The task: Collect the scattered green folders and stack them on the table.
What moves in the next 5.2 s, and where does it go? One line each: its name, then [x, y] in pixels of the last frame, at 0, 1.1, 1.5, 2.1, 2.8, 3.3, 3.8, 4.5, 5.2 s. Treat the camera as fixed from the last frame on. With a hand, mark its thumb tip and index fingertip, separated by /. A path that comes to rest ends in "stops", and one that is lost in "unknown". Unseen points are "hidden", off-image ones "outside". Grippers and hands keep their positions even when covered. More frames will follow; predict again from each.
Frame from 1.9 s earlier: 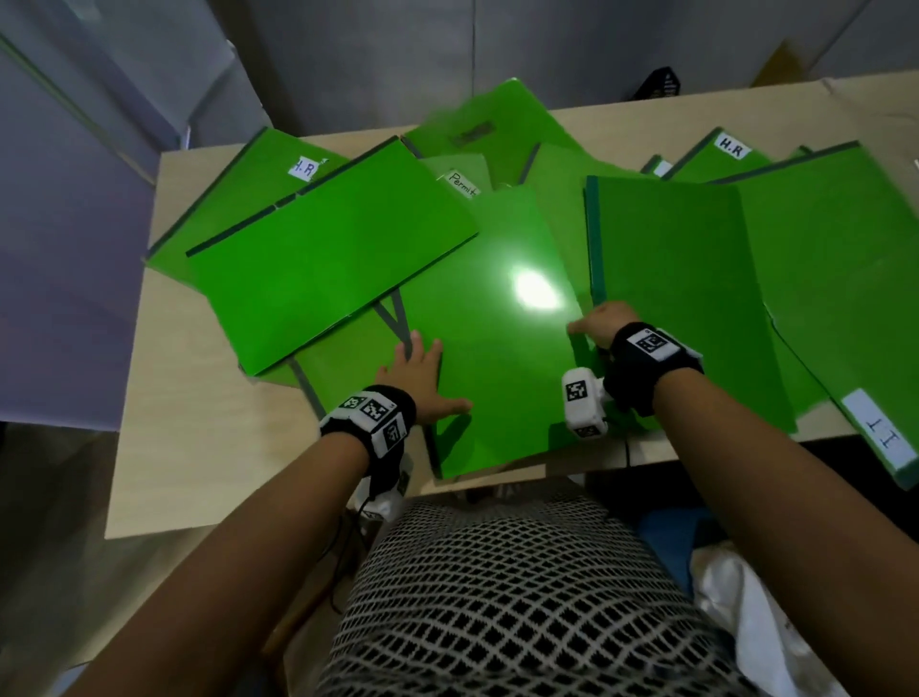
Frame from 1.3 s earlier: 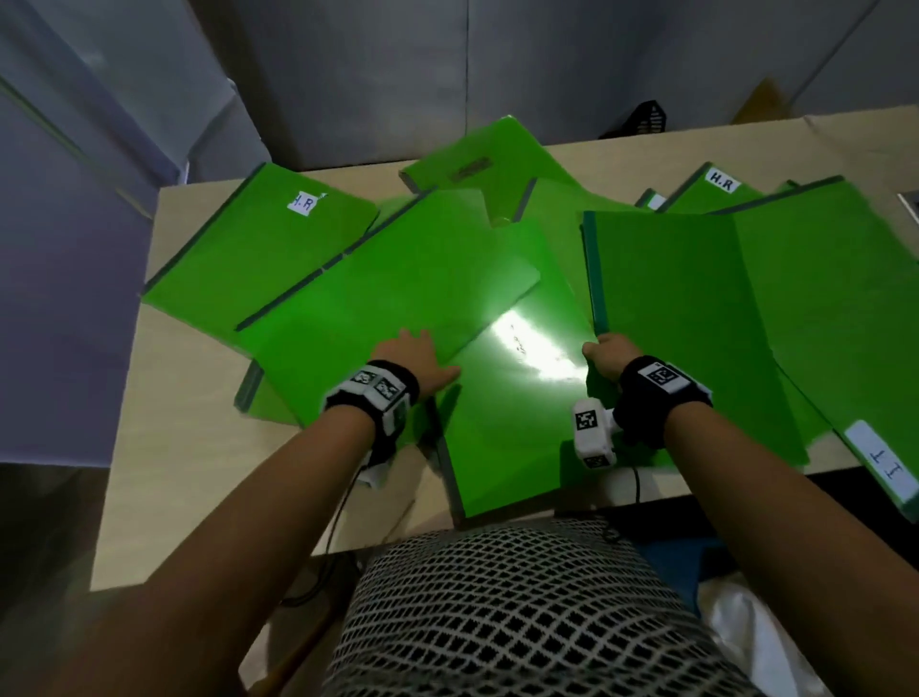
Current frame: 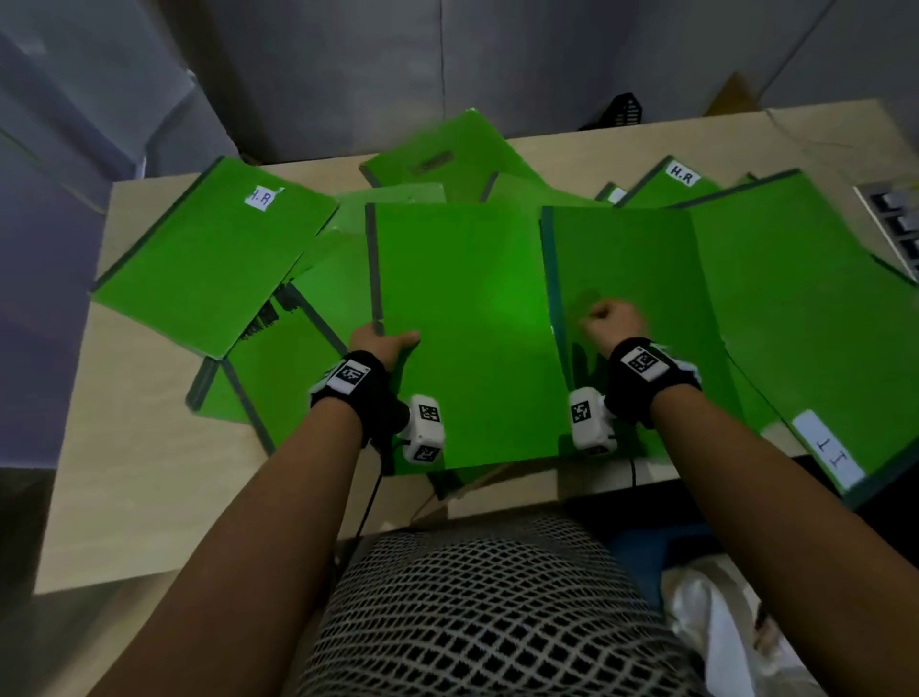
bright green folder with grey spine: [467, 338] [423, 323] [399, 333] [383, 187] [325, 206] [277, 204] [275, 228] hidden hidden
dark green folder with teal spine: [639, 309] [610, 207] [521, 263] [404, 335] [348, 362] [330, 358] [319, 378] [392, 262] [477, 227]
light green folders with grey spines: [528, 194] [528, 194] [528, 194] [528, 194] [513, 333] [508, 334] [563, 218] [428, 389] [496, 358]
left hand: [416, 332]/[375, 333] [362, 327]/[308, 313] [356, 326]/[328, 310] [356, 333]/[328, 305] [300, 347]/[273, 321] [276, 357]/[242, 335] [272, 366]/[229, 350] [380, 373]/[320, 350] [353, 347]/[322, 349]
right hand: [577, 323]/[590, 319] [645, 217]/[714, 199] [554, 259]/[622, 243] [547, 328]/[617, 314] [553, 353]/[613, 332] [578, 347]/[604, 331] [651, 245]/[662, 213] [524, 389]/[539, 363] [563, 319]/[596, 349]

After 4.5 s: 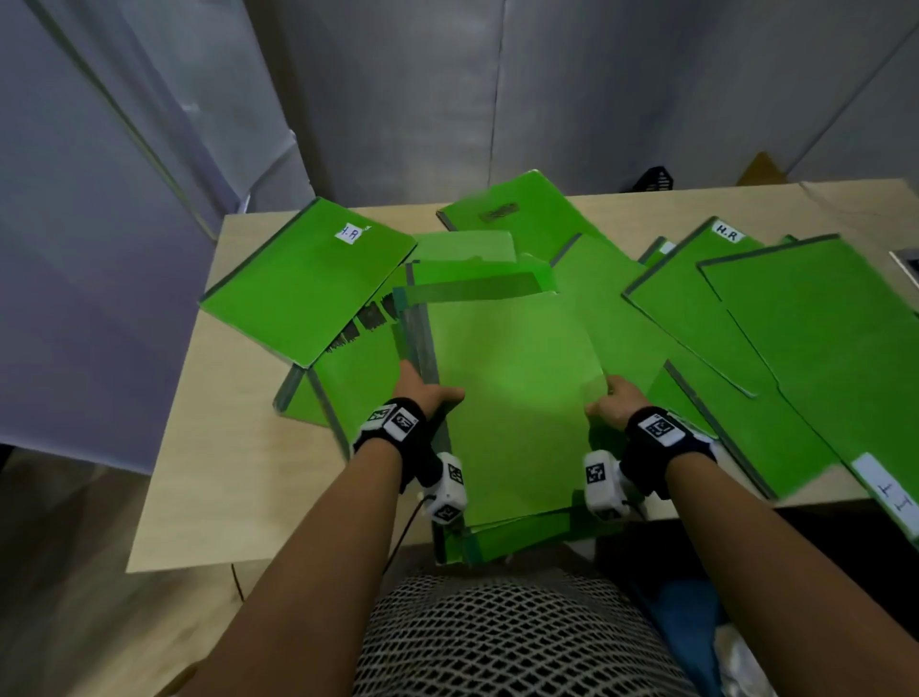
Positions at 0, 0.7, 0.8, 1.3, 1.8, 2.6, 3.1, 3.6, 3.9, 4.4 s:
dark green folder with teal spine: [481, 289] [561, 261] [587, 262] hidden hidden hidden hidden hidden hidden hidden
light green folders with grey spines: [510, 402] [574, 376] [593, 375] [608, 356] [611, 341] [600, 310] [564, 326] [556, 348] [553, 342] [559, 336]
green folder with black scribbles: [366, 366] [366, 366] [366, 366] [429, 361] [471, 380] [422, 302] [398, 251] [400, 261] [368, 223] [469, 141]
green folder labelled H.R: [306, 280] [306, 280] [306, 280] [306, 280] [360, 240] [337, 224] [374, 183] [366, 192] [312, 155] hidden
left hand: [462, 387]/[403, 365] [440, 362]/[408, 363] [389, 391]/[347, 390] [424, 406]/[351, 412] [473, 418]/[412, 391] [372, 293]/[354, 304] [357, 259]/[318, 266] [357, 270]/[314, 256] [330, 236]/[303, 250] [416, 154]/[381, 140]
right hand: [591, 413]/[602, 391] [635, 347]/[661, 379] [649, 346]/[667, 384] [666, 329]/[689, 361] [671, 308]/[694, 339] [650, 275]/[682, 306] [614, 291]/[636, 326] [608, 319]/[636, 350] [604, 320]/[625, 348] [637, 309]/[643, 339]

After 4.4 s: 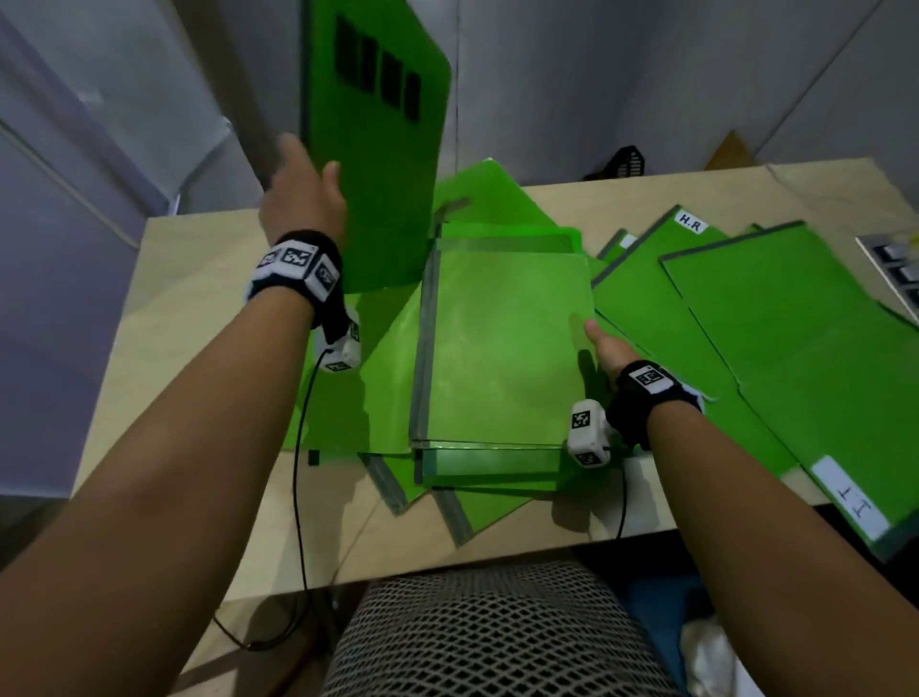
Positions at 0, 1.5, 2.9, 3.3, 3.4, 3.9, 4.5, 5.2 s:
green folder with black scribbles: [373, 144] [514, 366] [572, 357] [566, 379] [567, 379] [549, 367] hidden hidden
plain green folders with grey spines: [366, 381] [345, 352] [408, 349] [406, 350] [405, 350] [407, 168] [522, 354] [534, 350]
pale green folder with dark spine: [370, 270] [370, 270] [370, 270] [370, 270] [370, 270] [370, 270] [370, 270] [385, 328]
left hand: [325, 156]/[286, 139] [315, 380]/[222, 370] [382, 406]/[371, 417] unknown
right hand: [588, 317]/[598, 345] [558, 317]/[585, 345] [622, 311]/[647, 356] [617, 321]/[644, 367] [616, 325]/[642, 370] [603, 320]/[618, 350] [604, 313]/[628, 349] [599, 326]/[616, 362]

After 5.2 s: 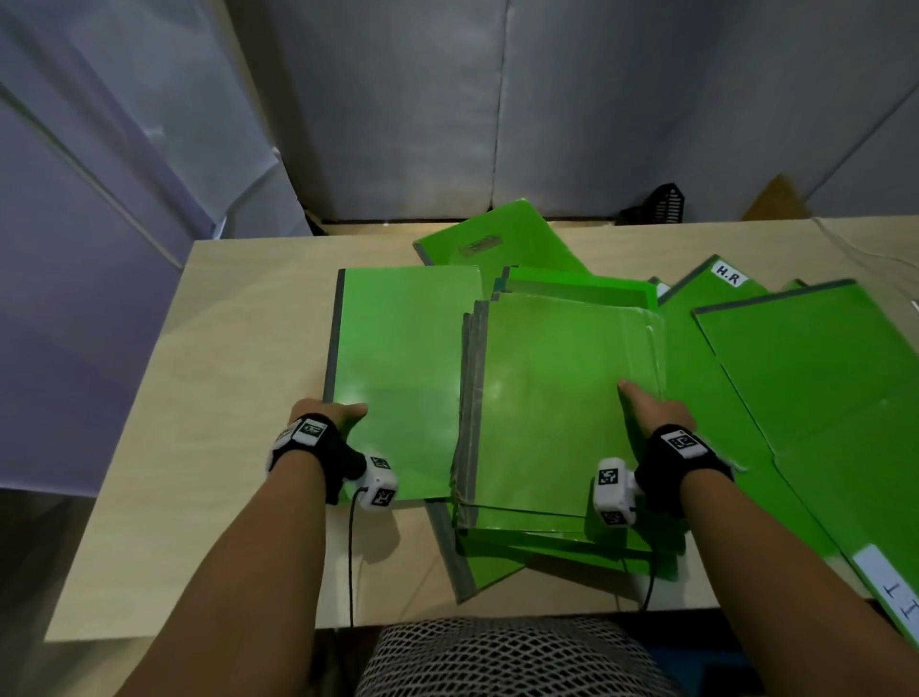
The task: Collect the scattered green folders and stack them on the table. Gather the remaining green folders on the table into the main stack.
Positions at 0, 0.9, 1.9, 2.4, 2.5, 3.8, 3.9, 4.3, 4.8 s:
pale green folder with dark spine: [402, 377] [529, 419] [499, 384] [483, 389] [486, 391] [486, 398] [485, 398] [475, 395] [459, 405]
green folder labelled H.R: [692, 331] [692, 331] [712, 338] [683, 358] [671, 360] hidden hidden [644, 385] [564, 390]
green folder with grey spine: [804, 359] [804, 359] [804, 359] [780, 354] [779, 353] [689, 346] [683, 346] [691, 335] [613, 335]
left hand: [369, 412]/[328, 416] [463, 400]/[436, 391] [453, 393]/[428, 389] [434, 393]/[409, 400] [434, 394]/[412, 410] [435, 407]/[409, 425] [434, 407]/[408, 426] [425, 405]/[401, 420] [429, 406]/[396, 409]
right hand: [624, 381]/[640, 419] [603, 376]/[629, 414] [643, 383]/[678, 371] [642, 401]/[672, 385] [675, 396]/[720, 375] unknown

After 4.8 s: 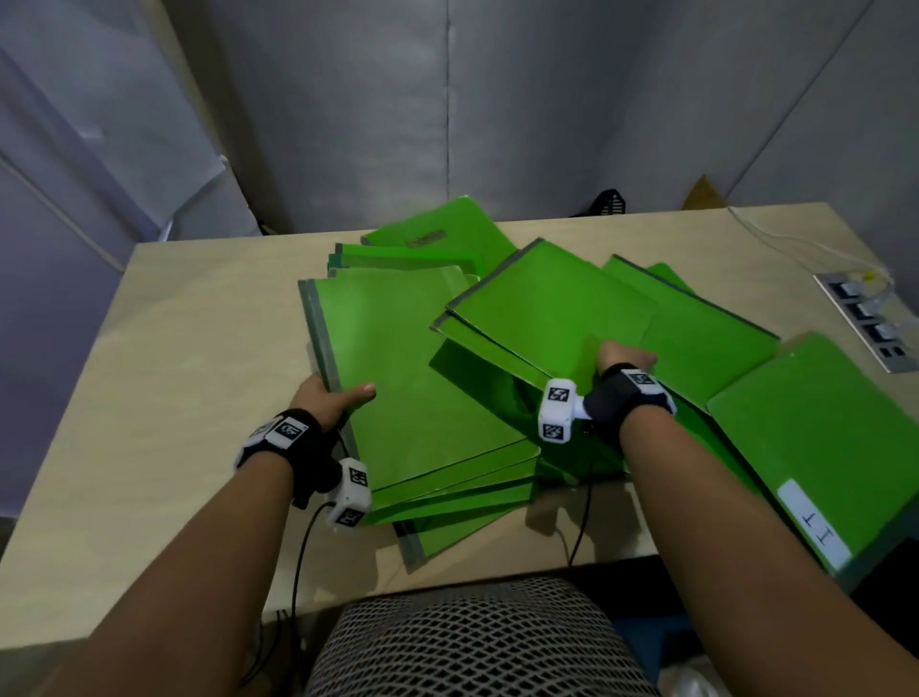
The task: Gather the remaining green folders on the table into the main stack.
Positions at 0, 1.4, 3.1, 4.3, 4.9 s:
pale green folder with dark spine: [402, 381] [349, 343] hidden hidden hidden
green folder with grey spine: [553, 316] [459, 367] [461, 397] [466, 398] [478, 395]
green folder labelled IT: [826, 438] [826, 438] [826, 438] hidden [782, 378]
green folder with dark spine: [696, 331] [588, 308] [580, 324] [606, 338] [628, 350]
left hand: [374, 385]/[344, 392] [393, 406]/[354, 415] [402, 404]/[353, 412] [407, 402]/[362, 412] [426, 395]/[367, 406]
right hand: [613, 355]/[650, 359] [578, 375]/[593, 376] [655, 391]/[717, 410] unknown

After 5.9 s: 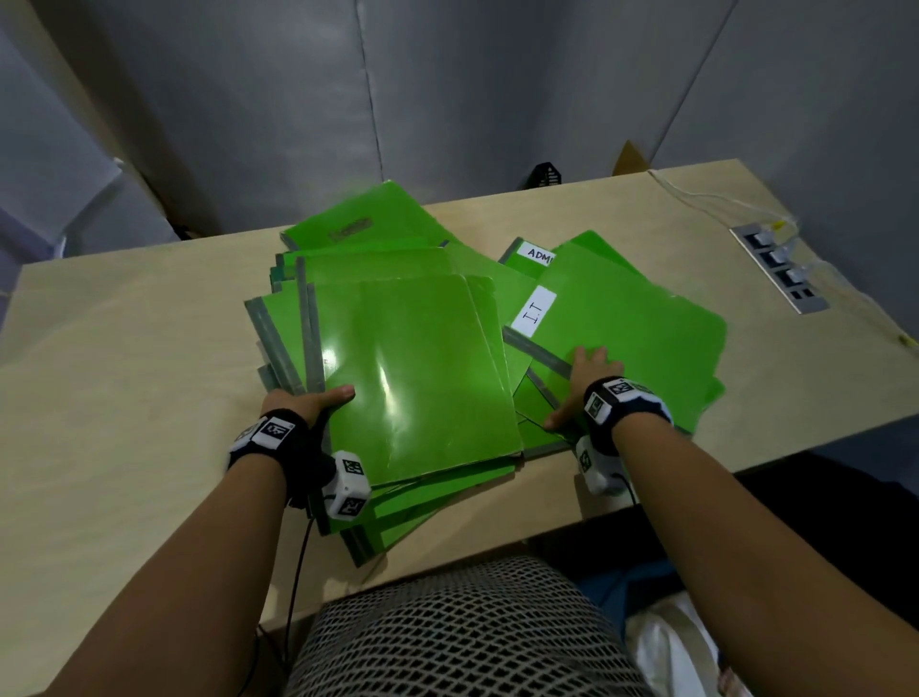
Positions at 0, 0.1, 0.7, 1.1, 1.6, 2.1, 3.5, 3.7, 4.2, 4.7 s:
green folder with grey spine: [414, 377] [413, 377] [417, 373] [409, 375] [405, 372] [358, 417] hidden hidden hidden hidden
green folder labelled IT: [625, 328] [626, 329] [626, 336] [652, 328] [545, 260] [433, 354] [393, 369] [405, 367] [417, 372] [400, 382]
green folder bunch labelled ADMIN: [534, 266] [534, 266] [534, 266] [534, 266] [534, 266] [534, 266] [521, 292] [550, 307] [543, 256] [479, 139]
left hand: [360, 386]/[309, 408] [360, 386]/[306, 409] [368, 383]/[321, 409] [359, 379]/[310, 403] [357, 381]/[311, 402] [330, 362]/[313, 411] [342, 368]/[273, 384] [361, 360]/[288, 378] [361, 367]/[294, 382] [344, 360]/[298, 392]
right hand: [543, 428]/[584, 353] [552, 429]/[582, 362] [574, 379]/[589, 358] [608, 351]/[627, 329] [531, 283]/[530, 291] [445, 320]/[466, 313] [537, 349]/[551, 354] [571, 341]/[591, 340] [611, 260]/[613, 253] [563, 104]/[596, 71]

